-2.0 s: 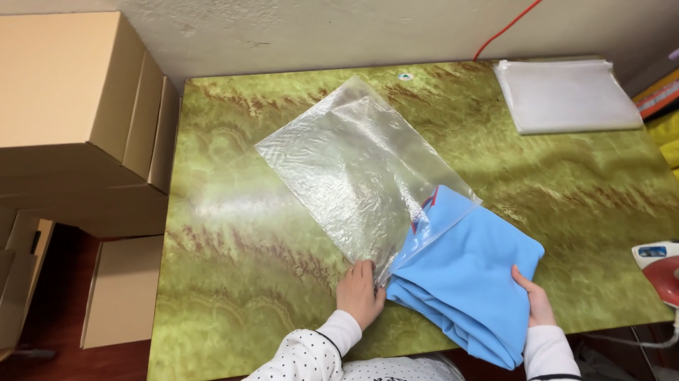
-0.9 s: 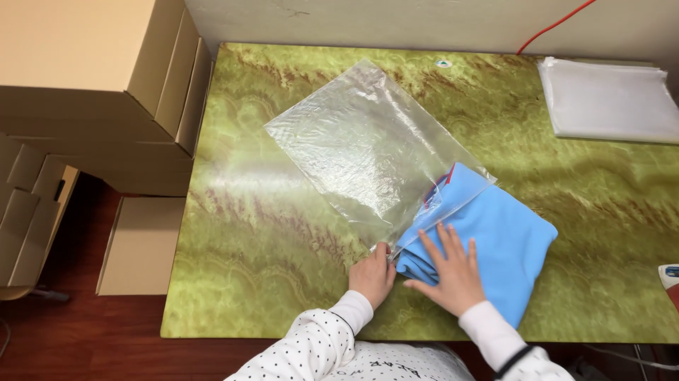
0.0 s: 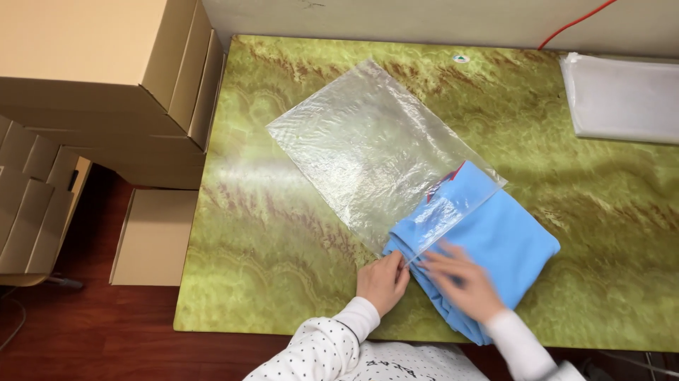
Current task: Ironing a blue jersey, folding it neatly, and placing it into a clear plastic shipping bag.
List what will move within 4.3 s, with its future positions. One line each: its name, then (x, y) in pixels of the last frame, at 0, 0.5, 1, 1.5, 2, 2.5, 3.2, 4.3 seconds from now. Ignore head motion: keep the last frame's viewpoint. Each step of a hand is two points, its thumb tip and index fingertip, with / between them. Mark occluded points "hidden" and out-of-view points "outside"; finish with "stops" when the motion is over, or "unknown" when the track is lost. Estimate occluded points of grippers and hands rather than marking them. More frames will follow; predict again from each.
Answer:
folded blue jersey: (475, 249) (464, 243) (403, 184) (352, 158) (375, 176) (345, 127) (360, 152) (360, 152)
clear plastic bag: (384, 161) (383, 161) (362, 160) (344, 159) (380, 179) (374, 170) (377, 187) (365, 196)
left hand: (404, 268)/(397, 272) (409, 267)/(402, 270) (391, 265)/(388, 266) (370, 262)/(369, 264) (339, 272)/(328, 249) (343, 276)/(343, 251) (341, 291)/(338, 289) (332, 293)/(330, 290)
right hand: (436, 272)/(426, 257) (493, 255)/(487, 250) (427, 195)/(429, 191) (378, 172)/(370, 179) (396, 204)/(406, 207) (374, 158)/(376, 152) (443, 276)/(431, 271) (464, 249)/(462, 245)

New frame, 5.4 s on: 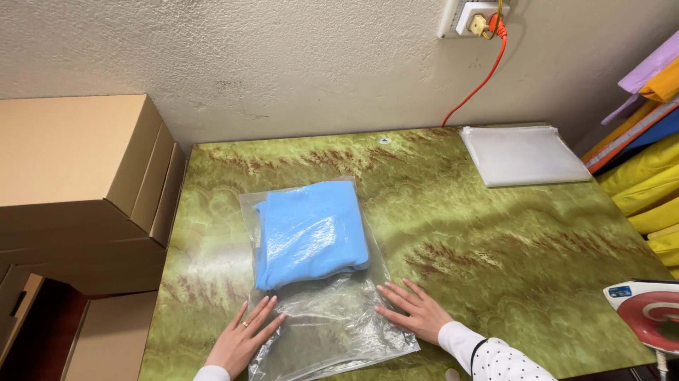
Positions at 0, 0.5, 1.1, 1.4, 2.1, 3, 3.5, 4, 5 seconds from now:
folded blue jersey: (311, 233) (317, 255) (333, 313) (331, 304) (331, 304) (330, 304) (333, 256) (329, 325) (316, 324)
clear plastic bag: (320, 275) (322, 284) (336, 314) (332, 306) (329, 305) (330, 307) (332, 256) (327, 326) (312, 326)
left hand: (235, 333)/(285, 315) (251, 348)/(267, 335) (245, 364)/outside (297, 346)/(283, 317) (330, 328)/(315, 291) (282, 310)/(249, 302) (261, 304)/(255, 299) (223, 347)/(223, 344) outside
right hand: (407, 311)/(376, 304) (402, 345)/(396, 339) (412, 313)/(410, 333) (401, 298)/(405, 315) (329, 326)/(325, 292) (366, 294)/(386, 269) (376, 278)/(379, 249) (398, 315)/(383, 303) (279, 232)/(278, 227)

